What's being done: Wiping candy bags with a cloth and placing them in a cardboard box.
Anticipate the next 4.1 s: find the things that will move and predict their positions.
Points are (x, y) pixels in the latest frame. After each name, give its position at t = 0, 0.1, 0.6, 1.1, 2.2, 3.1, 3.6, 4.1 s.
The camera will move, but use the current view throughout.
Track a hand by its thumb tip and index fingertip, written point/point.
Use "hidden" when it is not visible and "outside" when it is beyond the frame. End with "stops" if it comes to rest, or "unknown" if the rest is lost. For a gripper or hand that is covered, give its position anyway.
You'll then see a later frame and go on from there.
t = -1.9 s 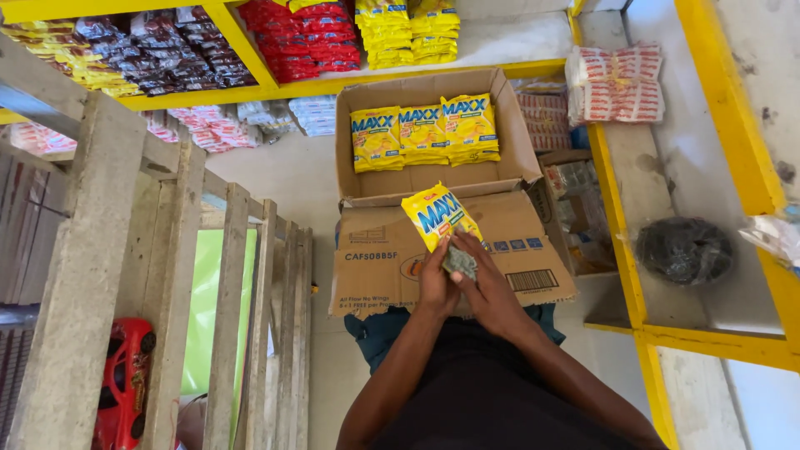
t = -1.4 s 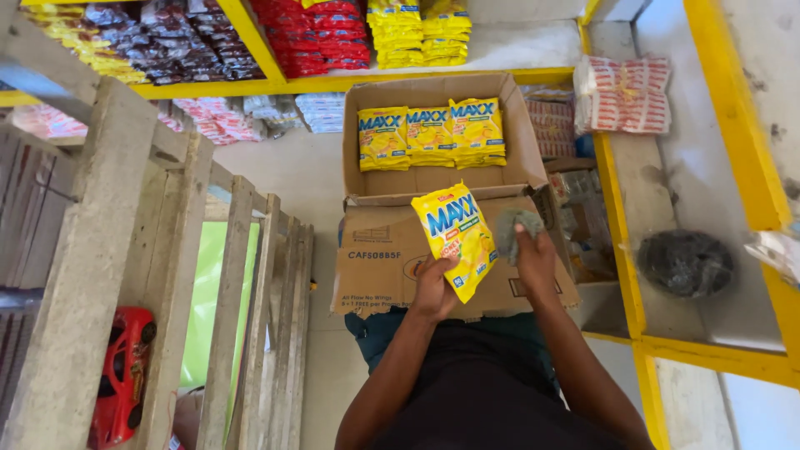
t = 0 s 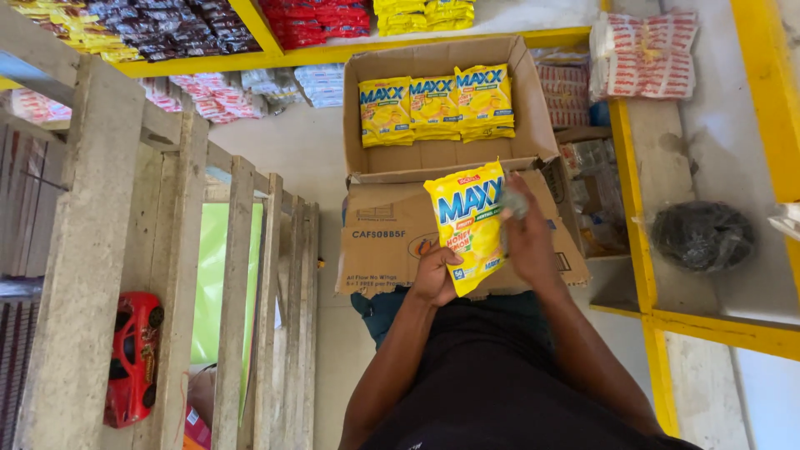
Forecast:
yellow MAXX candy bag: (471, 226) (475, 226) (480, 234) (490, 240) (492, 233) (499, 225) (478, 247) (497, 259)
gray-green cloth: (512, 202) (530, 203) (491, 224) (520, 210) (541, 217) (466, 253) (494, 225) (526, 212)
left hand: (458, 262)/(470, 234) (460, 262)/(469, 232) (478, 277)/(488, 236) (477, 278)/(488, 241) (472, 257)/(476, 237) (446, 216)/(458, 224) (448, 222)/(462, 230) (454, 226)/(471, 238)
right hand: (506, 208)/(509, 176) (528, 191)/(551, 193) (491, 216)/(484, 192) (518, 207)/(513, 189) (522, 209)/(535, 186) (451, 264)/(455, 223) (491, 210)/(503, 180) (519, 196)/(531, 182)

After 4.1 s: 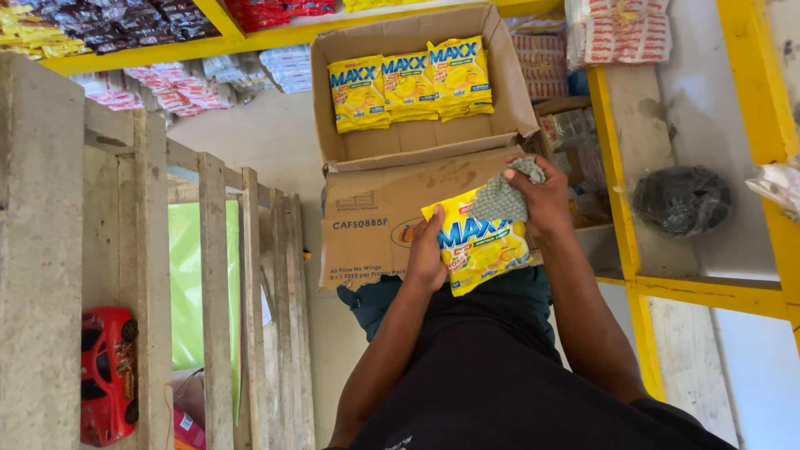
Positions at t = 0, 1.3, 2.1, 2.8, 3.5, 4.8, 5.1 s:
yellow MAXX candy bag: (481, 241) (473, 229) (453, 217) (448, 220) (466, 206) (463, 229) (466, 226)
gray-green cloth: (508, 191) (507, 179) (530, 186) (462, 217) (447, 237) (489, 215) (512, 187)
left hand: (435, 211)/(454, 221) (427, 210)/(445, 217) (404, 204)/(427, 202) (414, 207)/(438, 205) (423, 202)/(447, 206) (426, 210)/(455, 212) (419, 209)/(446, 207)
right hand: (500, 175)/(512, 159) (479, 184)/(484, 178) (503, 200)/(523, 164) (453, 214)/(451, 187) (437, 242)/(433, 218) (479, 210)/(480, 190) (509, 184)/(505, 170)

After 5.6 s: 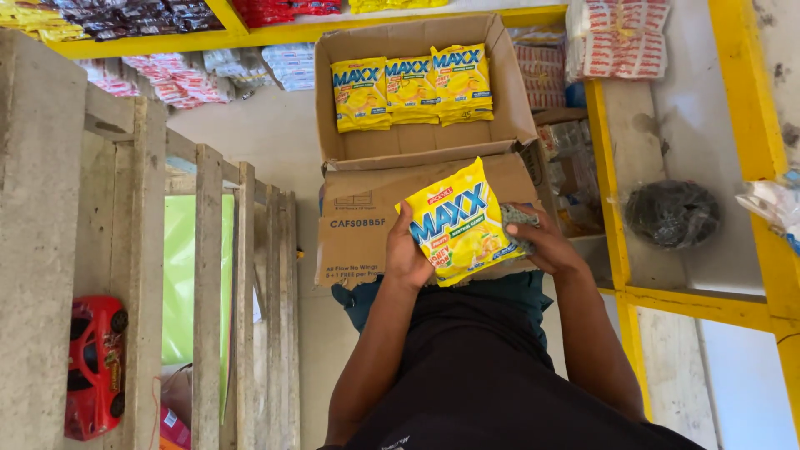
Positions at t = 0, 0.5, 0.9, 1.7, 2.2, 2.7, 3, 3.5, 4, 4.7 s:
yellow MAXX candy bag: (459, 222) (454, 219) (464, 204) (456, 239) (459, 228) (445, 220) (458, 243) (439, 222) (452, 239) (447, 224)
gray-green cloth: (520, 220) (521, 223) (511, 220) (457, 229) (523, 198) (454, 249) (463, 202) (466, 252) (468, 212) (477, 255)
left hand: (400, 207)/(430, 203) (397, 201)/(420, 197) (451, 201)/(428, 196) (461, 252)/(465, 221) (436, 246)/(454, 227) (386, 211)/(428, 195) (394, 215)/(449, 209) (374, 211)/(419, 201) (385, 212)/(441, 205) (376, 211)/(434, 201)
right hand: (507, 229)/(501, 208) (502, 241)/(505, 207) (503, 232)/(504, 202) (452, 229)/(442, 199) (535, 186)/(532, 162) (437, 269)/(423, 231) (456, 207)/(447, 168) (451, 282)/(432, 250) (459, 229)/(437, 195) (464, 282)/(439, 253)

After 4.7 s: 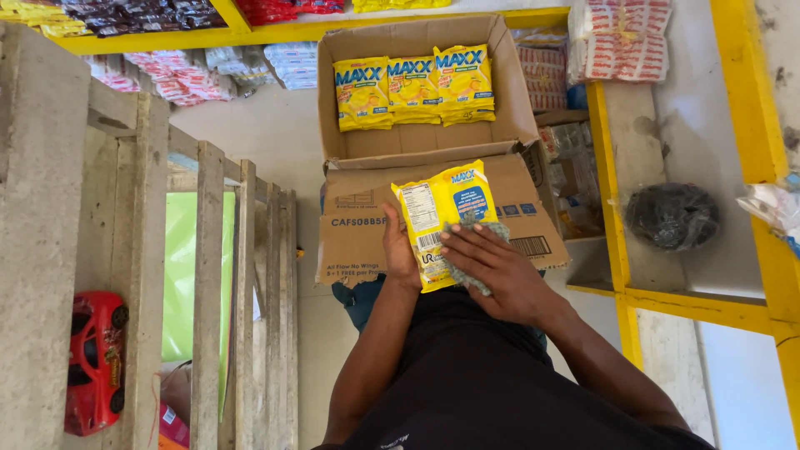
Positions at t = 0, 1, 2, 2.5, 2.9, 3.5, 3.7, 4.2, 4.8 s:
yellow MAXX candy bag: (448, 222) (454, 218) (427, 213) (445, 231) (462, 225) (467, 240) (459, 242) (445, 227) (432, 214)
gray-green cloth: (478, 252) (438, 268) (454, 247) (467, 212) (437, 264) (438, 231) (449, 210) (459, 231) (493, 209)
left hand: (377, 208)/(435, 200) (382, 211)/(427, 196) (360, 216)/(401, 194) (381, 219)/(433, 205) (392, 217)/(428, 212) (408, 210)/(445, 201) (408, 213)/(448, 205) (390, 208)/(427, 198) (366, 207)/(400, 188)
right hand: (464, 280)/(440, 250) (430, 296)/(406, 269) (441, 266)/(429, 230) (465, 225)/(457, 186) (419, 297)/(403, 264) (434, 246)/(411, 214) (441, 218)/(430, 182) (457, 244)/(436, 214) (490, 211)/(482, 184)

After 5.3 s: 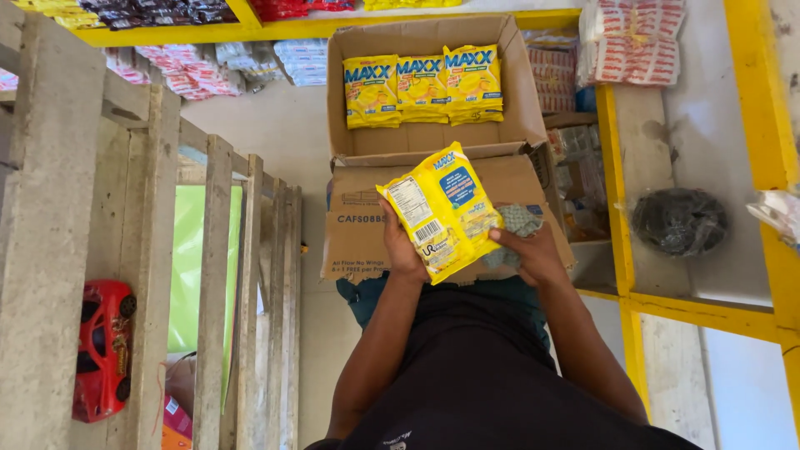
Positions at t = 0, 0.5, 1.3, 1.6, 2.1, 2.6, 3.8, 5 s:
yellow MAXX candy bag: (442, 212) (472, 182) (474, 219) (488, 227) (501, 266) (490, 273) (489, 244) (472, 248)
gray-green cloth: (516, 225) (494, 231) (471, 204) (523, 174) (484, 212) (476, 237) (535, 200) (523, 204)
left hand: (382, 206)/(407, 187) (447, 197)/(453, 191) (445, 216)/(473, 215) (469, 267)/(482, 227) (474, 284)/(498, 249) (469, 285)/(486, 260) (454, 282)/(475, 246) (455, 214)/(467, 222)
right hand: (487, 234)/(495, 213) (509, 246)/(489, 210) (463, 217)/(457, 173) (523, 141)/(526, 142) (487, 210)/(479, 202) (475, 242)/(465, 223) (520, 218)/(522, 199) (524, 218)/(528, 193)

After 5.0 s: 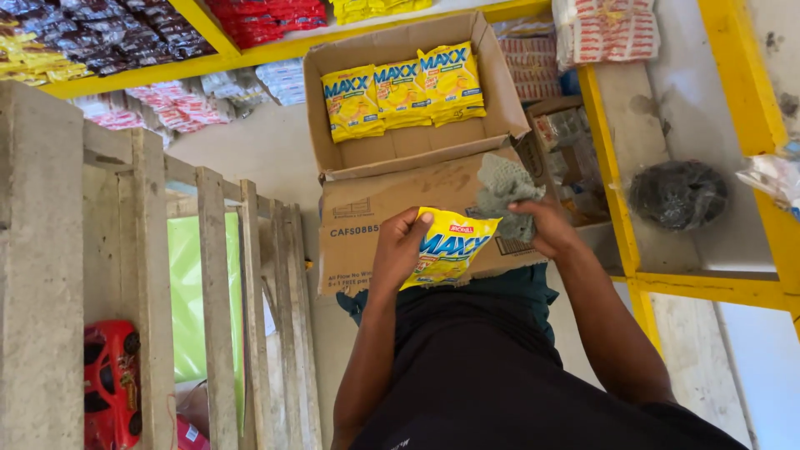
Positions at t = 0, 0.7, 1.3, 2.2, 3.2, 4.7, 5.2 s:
yellow MAXX candy bag: (448, 247) (441, 251) (445, 250) (462, 258) (457, 261) (440, 246) (446, 252)
gray-green cloth: (505, 196) (513, 192) (516, 208) (481, 199) (488, 210) (498, 227) (466, 219)
left hand: (427, 216)/(440, 222) (424, 221)/(433, 235) (425, 222)/(440, 231) (453, 237)/(466, 229) (446, 234)/(453, 241) (425, 218)/(429, 217) (441, 219)/(445, 216)
right hand: (506, 210)/(509, 185) (508, 207)/(523, 157) (521, 205)/(516, 173) (501, 218)/(492, 195) (495, 203)/(490, 198) (506, 233)/(496, 217) (457, 235)/(446, 205)

